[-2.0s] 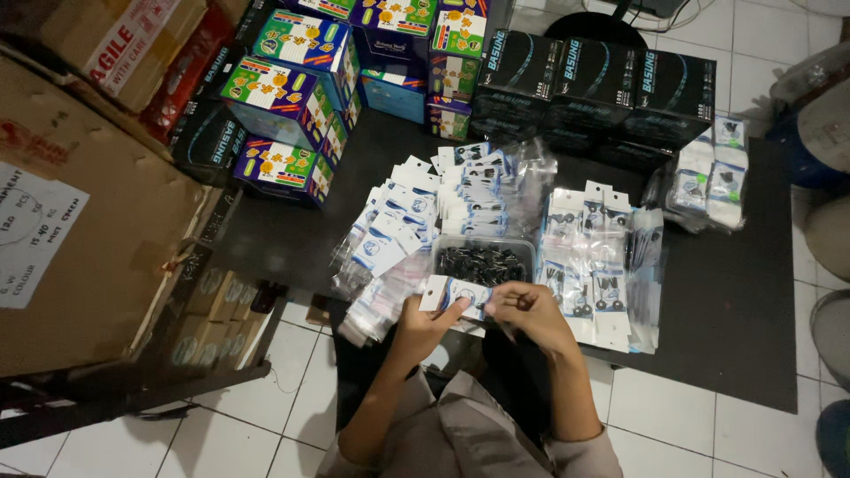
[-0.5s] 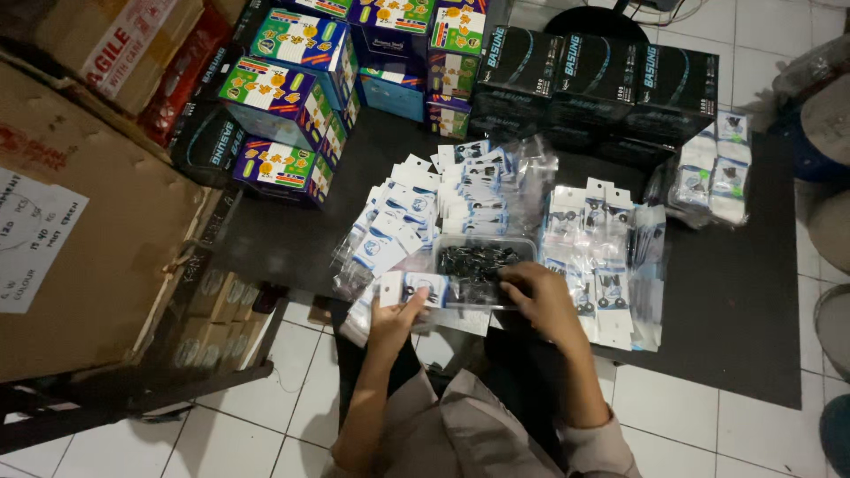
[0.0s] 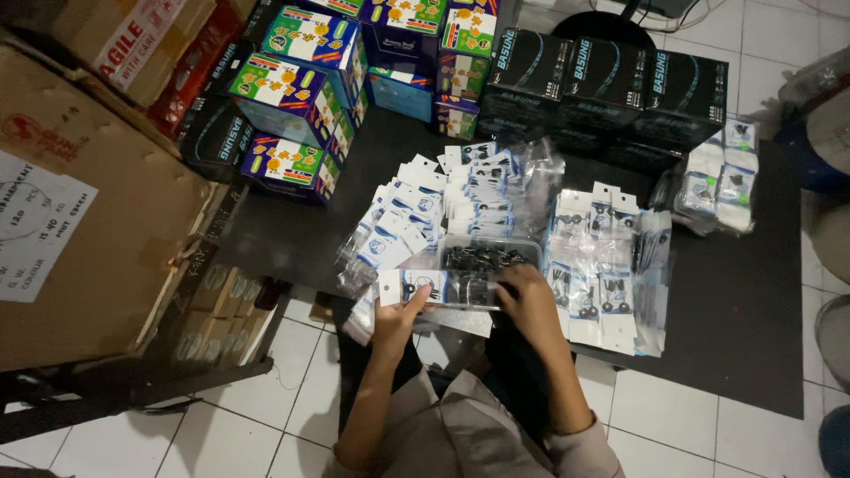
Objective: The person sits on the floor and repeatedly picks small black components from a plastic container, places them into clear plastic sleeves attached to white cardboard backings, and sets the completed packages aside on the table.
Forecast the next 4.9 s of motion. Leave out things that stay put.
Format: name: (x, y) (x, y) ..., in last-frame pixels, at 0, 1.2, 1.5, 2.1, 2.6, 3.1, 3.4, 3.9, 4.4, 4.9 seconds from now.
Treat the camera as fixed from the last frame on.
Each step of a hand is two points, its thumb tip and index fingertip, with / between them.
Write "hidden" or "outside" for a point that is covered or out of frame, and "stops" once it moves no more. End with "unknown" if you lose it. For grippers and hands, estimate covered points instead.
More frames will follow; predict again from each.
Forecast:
clear sleeve with white and blue card: (425, 287) (450, 314) (439, 306) (437, 301) (422, 291) (422, 293) (426, 293) (440, 297) (452, 300) (462, 311)
left hand: (433, 298)/(418, 283) (443, 334)/(440, 319) (448, 315)/(442, 329) (448, 309)/(448, 297) (439, 300)/(441, 317) (440, 298)/(441, 321) (445, 301)/(444, 320) (452, 309)/(440, 312) (463, 312)/(430, 307) (471, 324)/(451, 306)
right hand: (494, 287)/(496, 283) (507, 306)/(512, 299) (493, 307)/(495, 294) (479, 307)/(481, 290) (507, 301)/(512, 294) (508, 298)/(522, 295) (498, 305)/(516, 299) (498, 312)/(525, 306) (511, 317)/(539, 315) (492, 324)/(518, 313)

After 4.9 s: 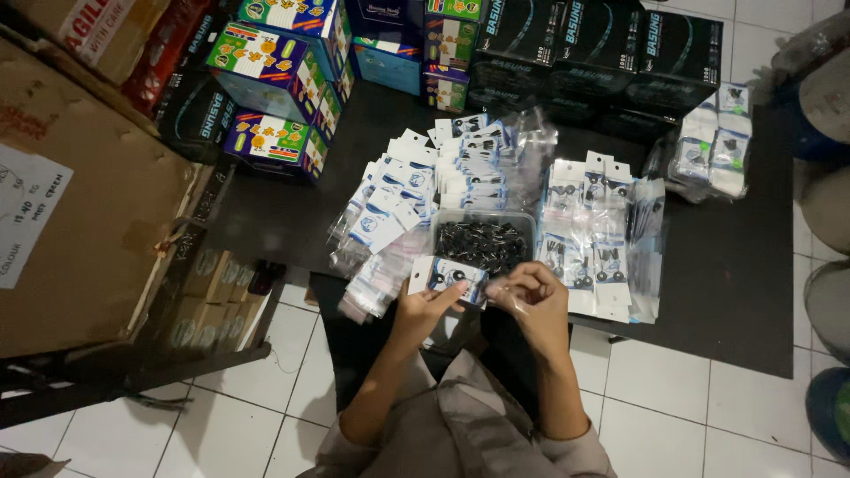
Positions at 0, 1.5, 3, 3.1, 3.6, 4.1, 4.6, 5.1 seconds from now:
clear sleeve with white and blue card: (454, 280) (471, 295) (488, 181) stops
left hand: (465, 293)/(444, 277) (479, 300)/(468, 305) (486, 204)/(474, 185) (484, 209)/(472, 187) stops
right hand: (484, 290)/(511, 278) (485, 302)/(494, 294) (512, 173)/(508, 165) (509, 173)/(508, 166) (511, 181)/(503, 175) (511, 175)/(508, 176) (518, 178)/(517, 165) (513, 179)/(515, 179)

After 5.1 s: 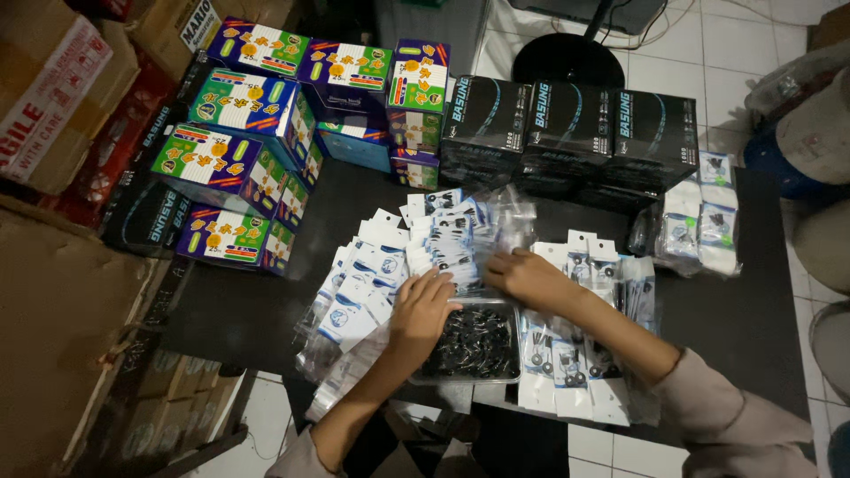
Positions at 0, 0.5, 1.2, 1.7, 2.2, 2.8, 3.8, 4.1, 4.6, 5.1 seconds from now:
clear sleeve with white and blue card: (462, 279) (455, 274) (454, 303) stops
clear sleeve with white and blue card: hidden hidden hidden hidden (323, 328) (322, 340) (361, 377) (367, 385) (383, 406) (399, 392)
clear sleeve with white and blue card: hidden hidden hidden hidden (319, 287) (321, 255) stops
left hand: (461, 304)/(451, 291) (461, 304)/(451, 288) (393, 344)/(388, 324) (353, 335)/(341, 324) (337, 330)/(327, 315) (326, 343)/(331, 331) (347, 363)/(369, 346) (341, 365)/(369, 360) (354, 379)/(383, 378) (383, 376)/(410, 370)
right hand: (490, 282)/(492, 281) (466, 300)/(464, 283) (516, 355)/(503, 333) (481, 421)/(480, 393) (486, 430)/(482, 407) (465, 406)/(463, 401) (430, 419)/(429, 416) (449, 424)/(436, 432) outside/(410, 421) (441, 436)/(420, 420)

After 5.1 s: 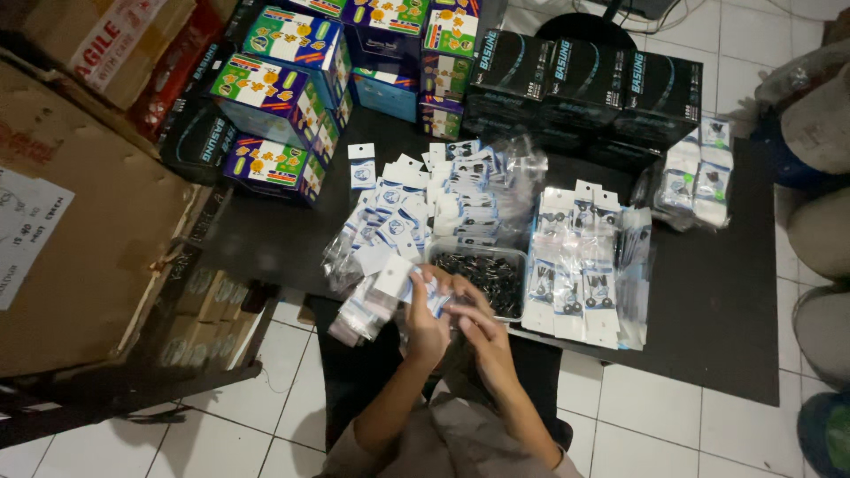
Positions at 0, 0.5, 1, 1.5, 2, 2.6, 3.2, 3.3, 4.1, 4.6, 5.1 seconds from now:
clear sleeve with white and blue card: (425, 291) (442, 304) (412, 287) (409, 292) (400, 291) (401, 291) (426, 303) (429, 304) (445, 311) stops
left hand: (411, 280)/(433, 280) (469, 328)/(455, 294) (436, 294)/(414, 266) (432, 301)/(408, 272) (426, 300)/(400, 269) (424, 302)/(399, 270) (453, 328)/(432, 284) (455, 331)/(437, 286) (470, 335)/(456, 297) (465, 339)/(453, 301) (465, 340)/(453, 305)
right hand: (463, 318)/(444, 311) (477, 323)/(456, 319) (468, 299)/(466, 286) (468, 298)/(480, 298) (449, 302)/(459, 297) (471, 290)/(468, 284) (480, 312)/(487, 299) (475, 312)/(484, 301) (464, 315)/(478, 300) (471, 319)/(475, 300) (474, 323)/(475, 302)

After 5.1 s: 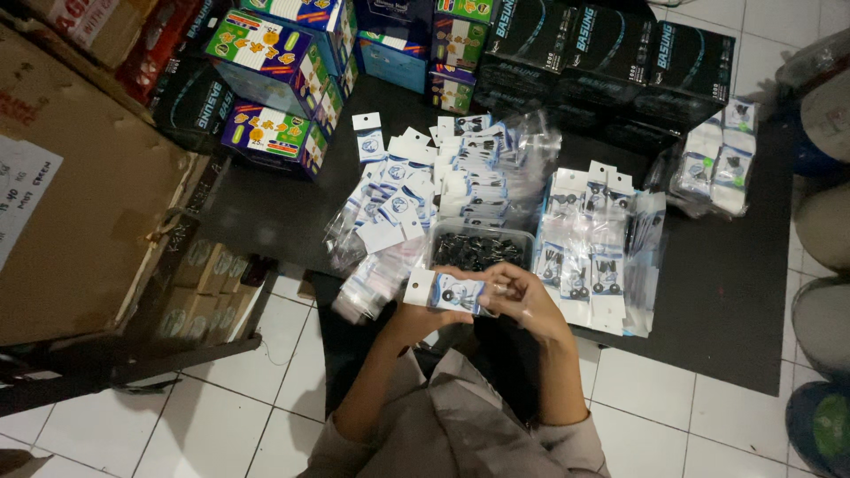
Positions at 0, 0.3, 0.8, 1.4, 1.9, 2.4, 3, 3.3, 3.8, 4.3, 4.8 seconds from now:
clear sleeve with white and blue card: (456, 292) (455, 296) (402, 262) (421, 271) (437, 282) (440, 283) (448, 281) (451, 284) (457, 290) (483, 250) (490, 212)
left hand: (470, 319)/(458, 283) (474, 324)/(465, 283) (423, 279)/(400, 243) (441, 290)/(421, 249) (454, 297)/(442, 262) (447, 274)/(451, 258) (460, 276)/(444, 253) (466, 285)/(451, 261) (473, 287)/(467, 270) (493, 253)/(484, 233) (482, 235)/(479, 221)
right hand: (480, 302)/(481, 280) (472, 303)/(473, 283) (461, 282)/(461, 271) (482, 283)/(485, 274) (478, 287)/(490, 276) (480, 280)/(494, 282) (480, 288)/(501, 264) (475, 287)/(491, 267) (474, 290)/(484, 276) (506, 257)/(511, 246) (521, 209)/(521, 205)

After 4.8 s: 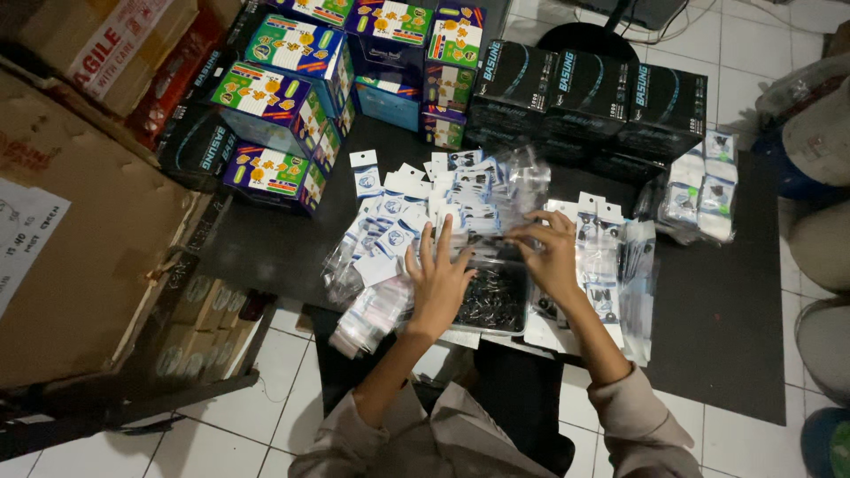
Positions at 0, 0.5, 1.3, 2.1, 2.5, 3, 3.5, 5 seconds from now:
clear sleeve with white and blue card: hidden (392, 237) (379, 239) (410, 263) (419, 273) (446, 286) (452, 305) (425, 301)
left hand: (473, 267)/(469, 254) (458, 263)/(463, 254) (390, 246)/(374, 221) (419, 277)/(417, 248) (423, 288)/(437, 269) (451, 298)/(465, 276) (476, 319)/(484, 310) (457, 321)/(447, 279)
right hand: (510, 241)/(510, 237) (496, 251)/(495, 249) (494, 312)/(487, 305) (455, 317)/(462, 288) (469, 321)/(469, 331) (475, 343)/(456, 302) (487, 327)/(457, 318) (496, 296)/(492, 290)

